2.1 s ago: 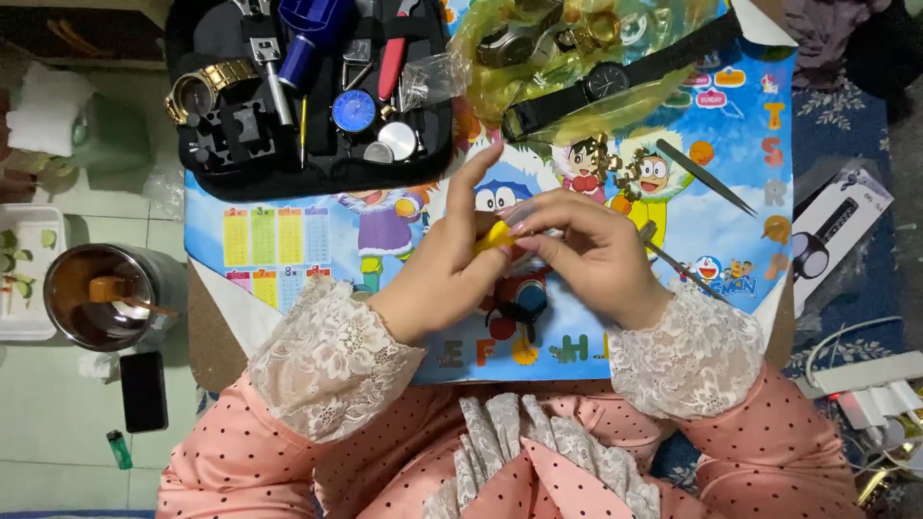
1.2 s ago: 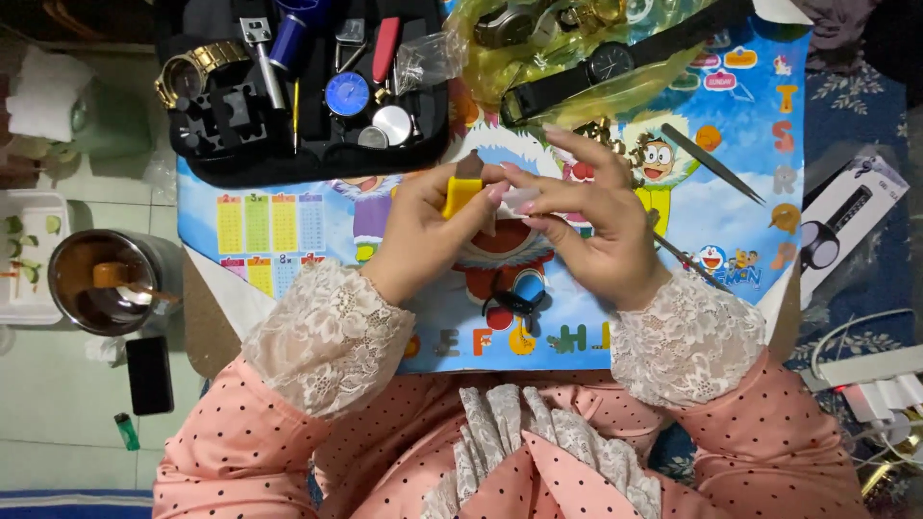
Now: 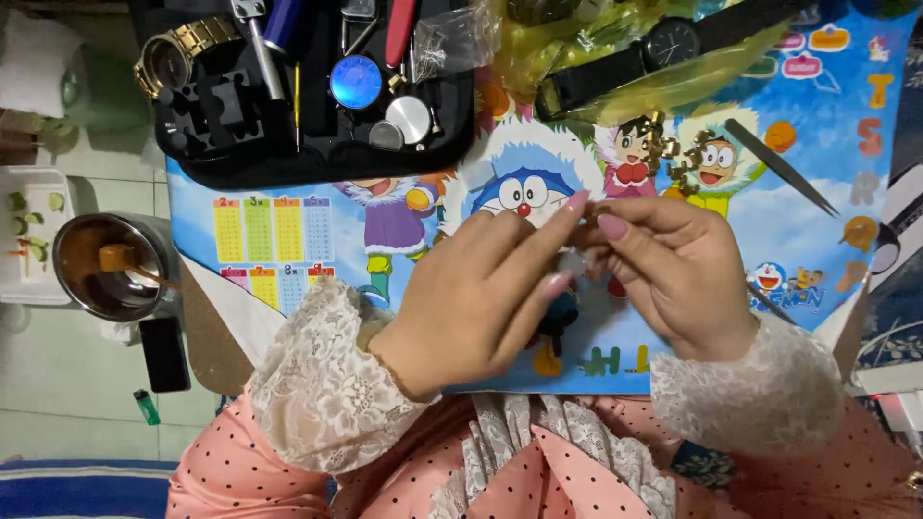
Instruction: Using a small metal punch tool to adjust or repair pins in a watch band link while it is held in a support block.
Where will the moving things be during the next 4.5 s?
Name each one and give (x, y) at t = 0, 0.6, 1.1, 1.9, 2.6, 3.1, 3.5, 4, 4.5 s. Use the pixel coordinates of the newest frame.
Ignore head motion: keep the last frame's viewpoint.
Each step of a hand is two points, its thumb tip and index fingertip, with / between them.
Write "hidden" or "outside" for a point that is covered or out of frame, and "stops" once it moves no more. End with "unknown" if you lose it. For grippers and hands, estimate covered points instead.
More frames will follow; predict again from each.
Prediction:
yellow-handled pry knife: (484, 217) (500, 250) (481, 212) (491, 229) (513, 245) (515, 247) (517, 247) stops
small watchmaker's hammer: (764, 300) (764, 300) (764, 300) (728, 274) (614, 262) (601, 255) (601, 256) (608, 249) (601, 251)
gold watch band link piece: (588, 218) (583, 241) (575, 237) (564, 231) stops
left hand: (560, 283)/(576, 204) (561, 273)/(565, 218) (507, 224)/(489, 187) (505, 239)/(502, 203) (531, 260)/(528, 223) (535, 262)/(532, 228) (534, 259)/(529, 227) (544, 258)/(536, 224) (544, 259)/(538, 229)
right hand: (608, 228)/(594, 204) (587, 272)/(590, 210) (543, 236)/(544, 211) (748, 297)/(740, 258) (638, 274)/(633, 253) (644, 269)/(615, 249) (645, 272)/(614, 252) (647, 271)/(626, 248) (643, 273)/(611, 252)

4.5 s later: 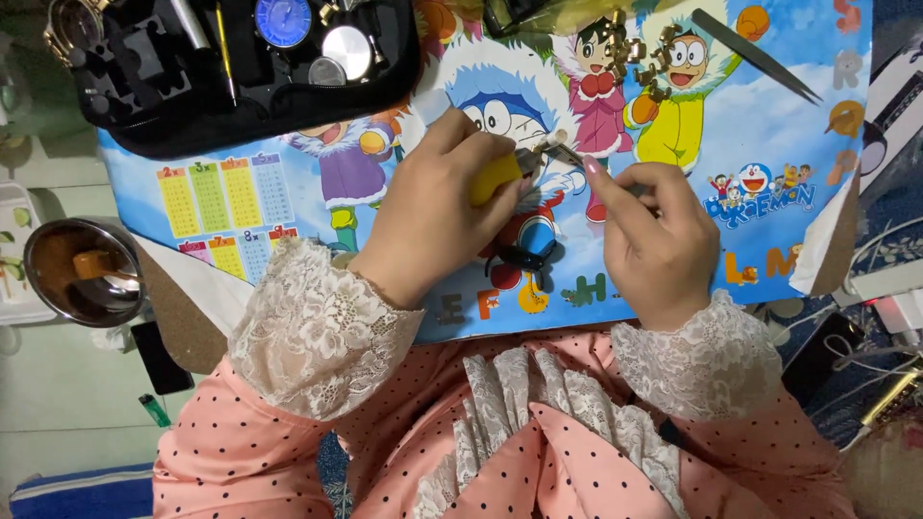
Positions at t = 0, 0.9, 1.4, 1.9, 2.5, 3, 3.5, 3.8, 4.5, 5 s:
yellow-handled pry knife: (498, 174) (501, 169) (499, 170) (492, 170) (489, 170) (489, 170) (490, 169) (487, 167) (484, 164) (467, 123)
small watchmaker's hammer: (577, 160) (583, 160) (580, 161) (597, 173) (560, 162) (566, 168) (562, 175) (561, 166) (556, 171) (564, 164)
left hand: (520, 184)/(510, 151) (523, 179)/(511, 150) (521, 178)/(505, 158) (511, 180)/(501, 159) (512, 177)/(494, 148) (509, 181)/(495, 151) (511, 182)/(497, 149) (507, 180)/(496, 149) (509, 177)/(499, 142) (489, 139)/(471, 114)
right hand: (628, 187)/(591, 168) (627, 190)/(590, 173) (619, 190)/(588, 172) (624, 195)/(609, 163) (609, 193)/(579, 164) (624, 191)/(589, 161) (618, 192)/(583, 168) (617, 192)/(586, 162) (616, 195)/(574, 172) (627, 200)/(577, 164)

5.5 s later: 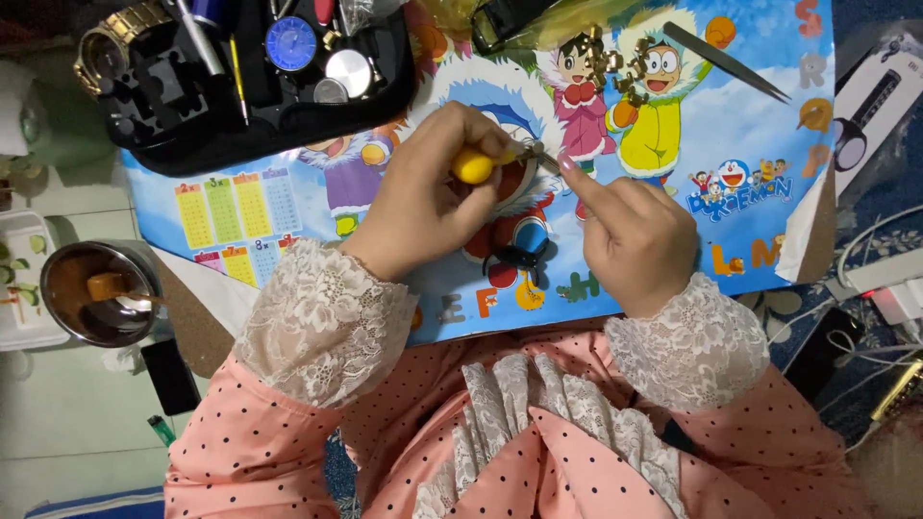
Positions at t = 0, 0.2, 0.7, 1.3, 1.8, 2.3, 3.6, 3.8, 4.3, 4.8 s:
yellow-handled pry knife: (476, 164) (472, 174) (479, 177) (479, 177) (490, 188) (485, 184) (466, 166) (467, 168) (461, 136) (471, 129)
left hand: (480, 182)/(488, 160) (492, 182)/(488, 170) (502, 177)/(495, 172) (510, 170)/(493, 167) (522, 171)/(501, 175) (517, 172)/(507, 170) (495, 158)/(478, 160) (494, 164)/(479, 163) (498, 145)/(473, 77) (494, 131)/(489, 69)
right hand: (617, 201)/(567, 167) (617, 198)/(566, 169) (612, 197)/(565, 167) (611, 196)/(565, 166) (611, 196)/(564, 164) (599, 191)/(566, 166) stops

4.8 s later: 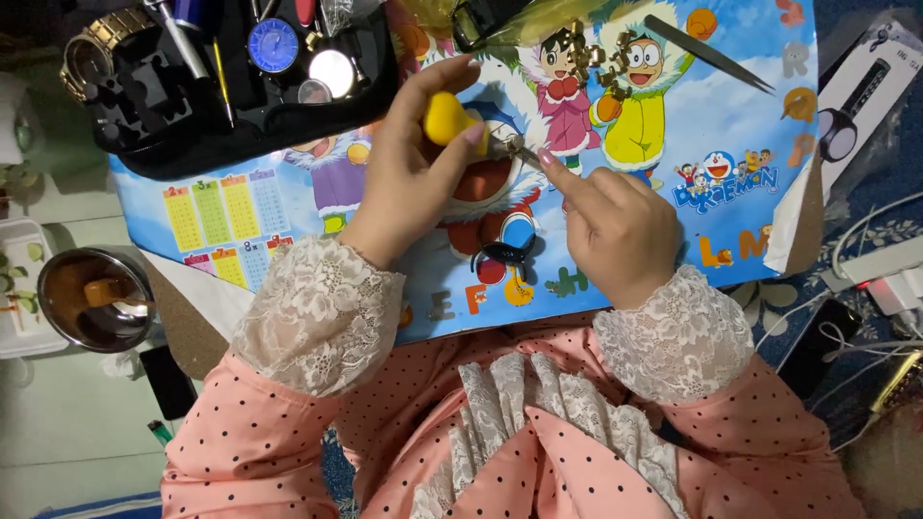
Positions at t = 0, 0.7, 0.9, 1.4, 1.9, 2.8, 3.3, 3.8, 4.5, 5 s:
left hand: (475, 125)/(468, 64) (487, 131)/(471, 92) (490, 135)/(474, 95) (488, 132)/(462, 96) (484, 131)/(457, 93) (483, 136)/(465, 97) (480, 129)/(458, 91) stops

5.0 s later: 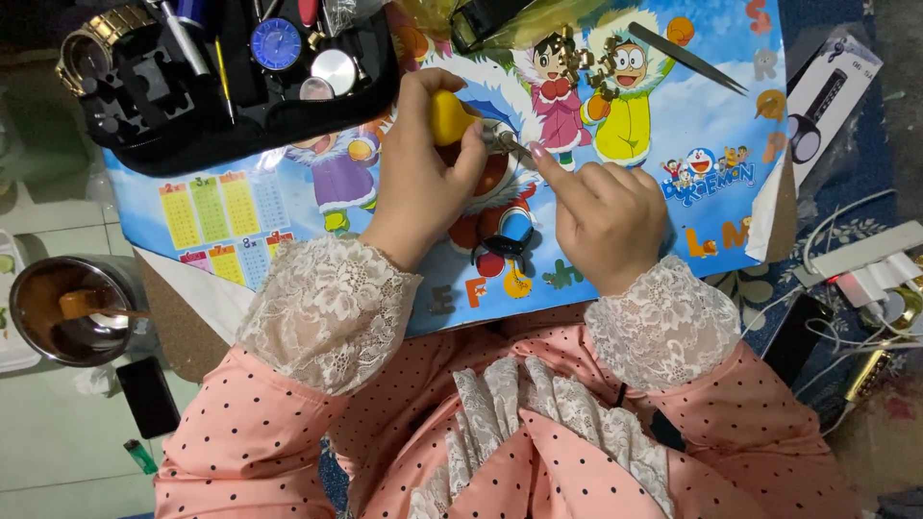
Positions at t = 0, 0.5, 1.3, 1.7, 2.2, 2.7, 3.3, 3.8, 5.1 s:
yellow-handled pry knife: (453, 120) (453, 120) (452, 120) (450, 120) (445, 120) (467, 175) (461, 188) (466, 193) (472, 193)
left hand: (477, 126)/(458, 90) (474, 124)/(457, 89) (474, 126)/(459, 90) (474, 126)/(456, 91) (471, 123)/(450, 89) (446, 176)/(489, 157) (453, 173)/(462, 176) (456, 180)/(466, 180) (464, 193)/(479, 175)

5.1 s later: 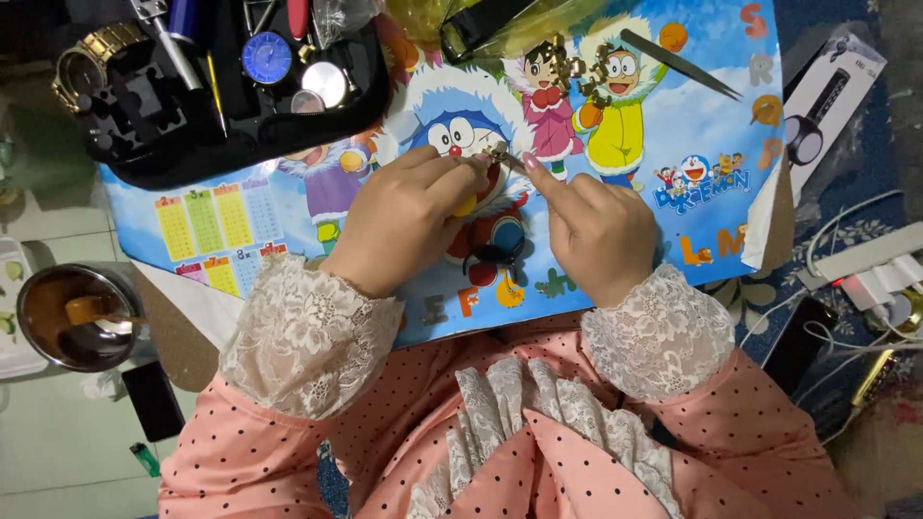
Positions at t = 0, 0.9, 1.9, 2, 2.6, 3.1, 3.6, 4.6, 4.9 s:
yellow-handled pry knife: (464, 203) (451, 157) (431, 128) (431, 129) (439, 145) (444, 155) (432, 143) stops
small watchmaker's hammer: (515, 163) (538, 165) (522, 164) (523, 163) (524, 164) (525, 174) (522, 175) (525, 172) (515, 177)
left hand: (456, 204)/(471, 186) (476, 170)/(475, 119) (465, 123)/(435, 111) (468, 123)/(434, 112) (472, 134)/(451, 133) (476, 152)/(455, 137) (465, 129)/(443, 128) (463, 141)/(446, 137) (461, 142)/(444, 137)
right hand: (560, 190)/(531, 166) (565, 180)/(554, 162) (568, 189)/(537, 168) (568, 188)/(538, 166) (567, 188)/(536, 166) (552, 187)/(538, 173) (559, 188)/(535, 172) (556, 187)/(538, 171) (562, 188)/(528, 169)

